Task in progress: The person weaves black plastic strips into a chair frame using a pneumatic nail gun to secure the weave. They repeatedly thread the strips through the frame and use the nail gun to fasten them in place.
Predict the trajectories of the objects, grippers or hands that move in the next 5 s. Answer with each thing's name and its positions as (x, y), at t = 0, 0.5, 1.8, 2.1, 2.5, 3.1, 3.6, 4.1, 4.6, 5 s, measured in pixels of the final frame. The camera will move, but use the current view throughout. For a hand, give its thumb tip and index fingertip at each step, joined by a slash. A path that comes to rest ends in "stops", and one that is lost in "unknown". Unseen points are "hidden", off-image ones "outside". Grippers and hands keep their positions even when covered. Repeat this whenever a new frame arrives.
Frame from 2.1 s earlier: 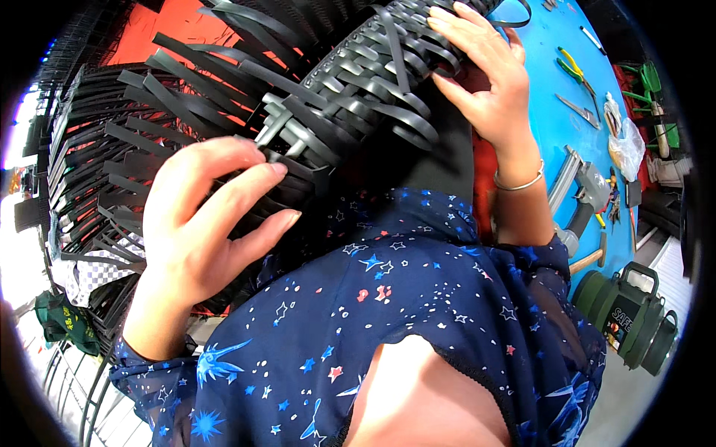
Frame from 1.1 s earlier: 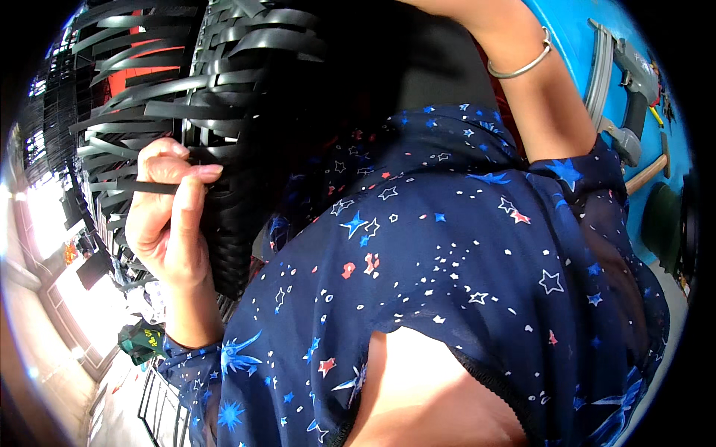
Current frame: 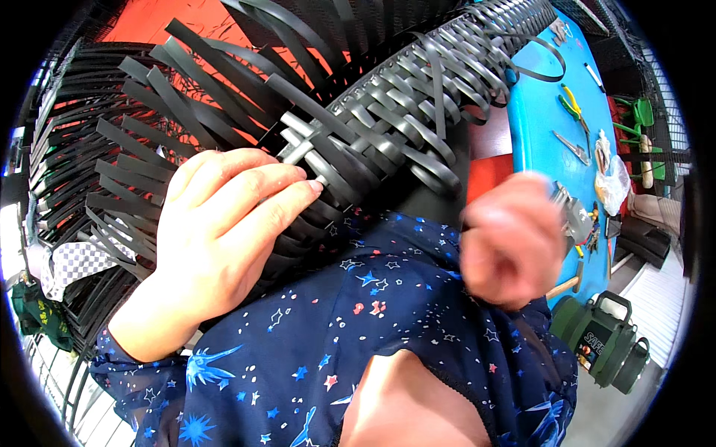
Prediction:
black plastic strip: (319, 114) (319, 114) (319, 114) (319, 114) (319, 114) (319, 114) (365, 137) (368, 138) (393, 150) (388, 153)
left hand: (268, 213)/(306, 184) (275, 222)/(314, 190) (329, 246)/(336, 185) (330, 242)/(332, 187) (325, 245)/(335, 193) (329, 237)/(339, 193) (330, 231)/(342, 192) (324, 226)/(337, 192) (336, 218)/(351, 185) (335, 225)/(346, 189)
right hand: (448, 226)/(472, 215) (379, 229)/(372, 169) (394, 213)/(373, 171) (387, 219)/(368, 178) (411, 202)/(391, 159) (412, 213)/(394, 172) (410, 177)/(417, 161) (398, 180)/(409, 170) (409, 183)/(423, 174) (406, 190)/(413, 176)

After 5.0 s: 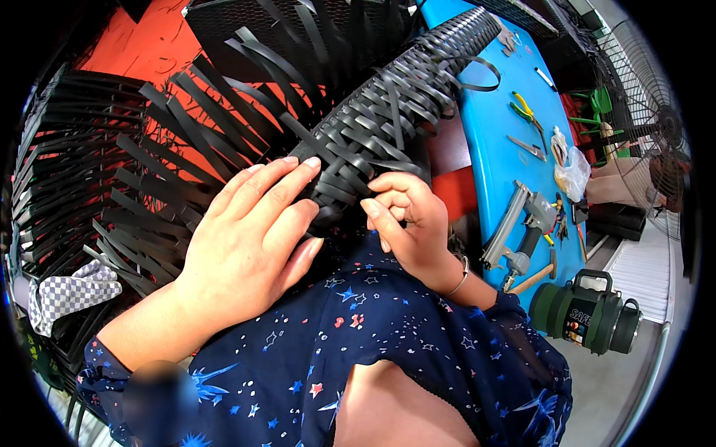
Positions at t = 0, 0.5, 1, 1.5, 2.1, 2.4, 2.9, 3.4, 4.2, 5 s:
grey pneumatic nail gun: (534, 219) (534, 219) (534, 219) (534, 219) (534, 219) (534, 219) (534, 219) (526, 215) (133, 188) (222, 100)
black plastic strip: (341, 171) (347, 178) (347, 180) (350, 184) (353, 181) hidden hidden hidden hidden hidden
left hand: (298, 244)/(304, 208) (299, 248)/(301, 212) (293, 250)/(300, 216) (300, 248)/(303, 216) (300, 240)/(305, 209) (296, 230)/(304, 199) (284, 213)/(293, 186) (312, 210)/(311, 186) (324, 212)/(324, 183) (342, 202)/(341, 175)
right hand: (363, 205)/(369, 191) (367, 193)/(366, 220) (369, 187)/(364, 223) (374, 197)/(370, 230) (377, 207)/(358, 205) (465, 213)/(459, 199) (536, 216)/(542, 231) (541, 211)/(527, 217) (436, 179)/(449, 147) (441, 153)/(450, 134)

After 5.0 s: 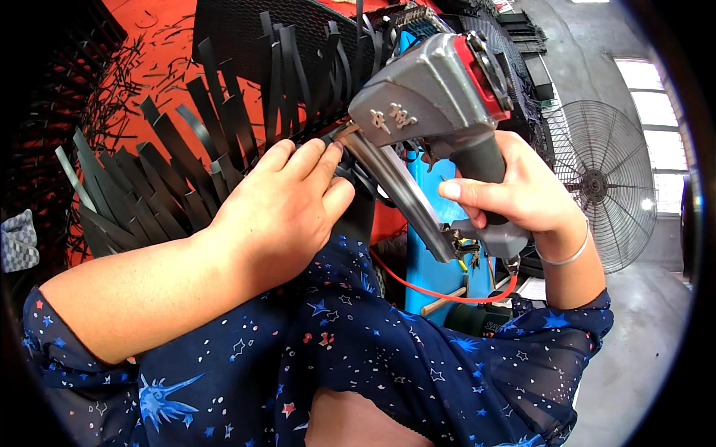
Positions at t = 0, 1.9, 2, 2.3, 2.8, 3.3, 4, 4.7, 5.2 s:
grey pneumatic nail gun: (436, 125) (448, 248) (447, 250) (446, 248) (468, 250) stops
black plastic strip: hidden (300, 187) (300, 187) (300, 187) (300, 187) (297, 182) (313, 204) (307, 192) (313, 184)
left hand: (317, 212)/(323, 186) (248, 248)/(283, 199) (247, 248)/(282, 199) (251, 252)/(286, 204) (251, 248)/(285, 200) (256, 256)/(287, 212) (251, 261)/(282, 211) (243, 260)/(285, 209) (247, 250)/(281, 208)
right hand: (442, 193)/(438, 176) (453, 250)/(444, 243) (452, 252)/(443, 244) (448, 249)/(442, 256) (330, 223)/(335, 214) (313, 199)/(330, 198) (323, 233)/(347, 222) (314, 215)/(342, 223) (315, 213)/(342, 220)

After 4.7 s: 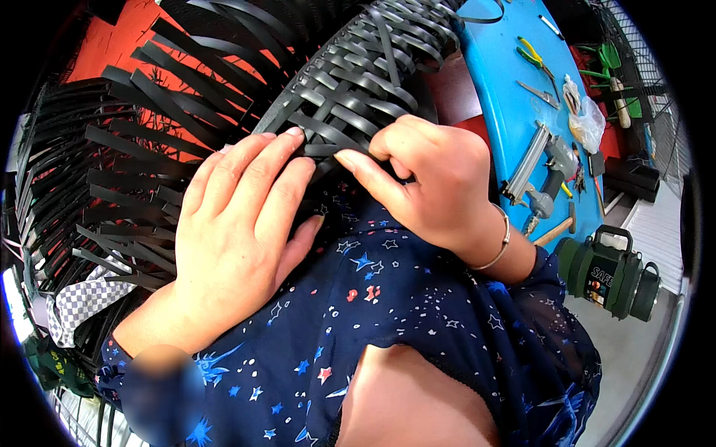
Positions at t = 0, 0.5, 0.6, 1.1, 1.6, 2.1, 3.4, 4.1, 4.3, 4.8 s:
black plastic strip: (333, 135) (336, 125) (333, 124) (325, 130) (331, 124) (323, 130) (329, 114) (336, 112) (348, 119) hidden
left hand: (288, 223)/(303, 162) (288, 212)/(300, 162) (290, 211)/(299, 162) (287, 220)/(292, 171) (287, 215)/(294, 169) (292, 216)/(293, 172) (301, 214)/(299, 166) unknown
right hand: (349, 158)/(382, 158) (347, 155)/(381, 155) (345, 156)/(379, 153) (349, 151)/(385, 153) (348, 154)/(368, 151) (352, 144)/(381, 155) (351, 127)/(378, 151) (359, 133)/(384, 146) (434, 127)/(444, 106) (558, 169)/(561, 192)

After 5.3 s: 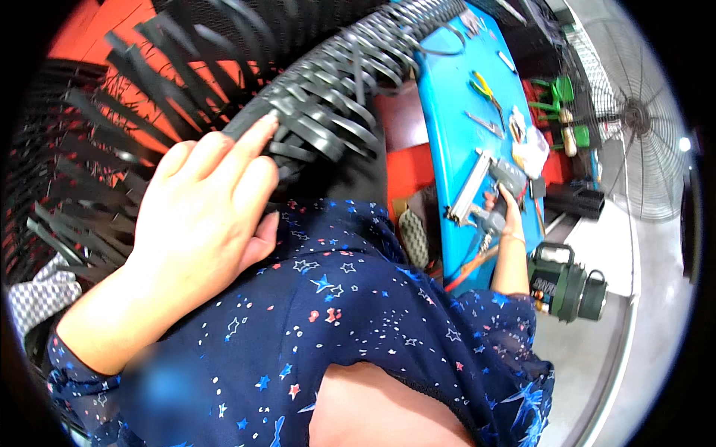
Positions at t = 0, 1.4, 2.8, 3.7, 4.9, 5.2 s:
grey pneumatic nail gun: (496, 186) (218, 62) (493, 175) (502, 180) stops
left hand: (251, 218)/(256, 174) (299, 192)/(303, 159) (227, 208)/(233, 164) (208, 188)/(216, 141) (233, 194)/(246, 142) (223, 187)/(238, 140)
right hand: (498, 185)/(492, 189) (415, 122)/(424, 108) (498, 178)/(487, 170) (324, 192)/(317, 172) (284, 149)/(310, 147) (285, 147)/(310, 150)

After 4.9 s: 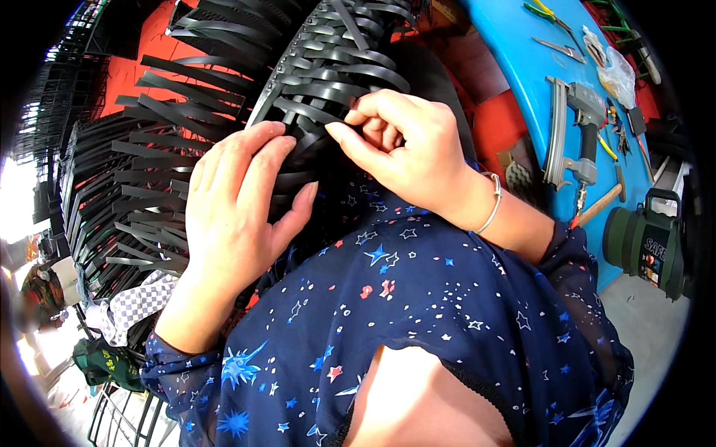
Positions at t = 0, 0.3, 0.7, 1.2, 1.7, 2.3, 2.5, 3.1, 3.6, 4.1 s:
black plastic strip: (310, 112) (312, 107) (312, 102) (313, 108) (324, 106) (328, 110) (328, 114) (328, 116) (320, 107) (331, 118)
left hand: (294, 186)/(289, 137) (282, 182)/(279, 137) (278, 184)/(272, 140) (290, 192)/(279, 144) (297, 197)/(283, 149) (297, 201)/(285, 154) (301, 202)/(287, 157) (303, 206)/(288, 158) (313, 215)/(295, 156) (319, 214)/(302, 154)
right hand: (332, 133)/(358, 125) (333, 130)/(358, 127) (329, 126)/(354, 124) (336, 126)/(356, 121) (356, 130)/(361, 110) (363, 134)/(364, 114) (357, 142)/(362, 118) (376, 146)/(364, 127) (361, 144)/(337, 107) (358, 142)/(348, 118)

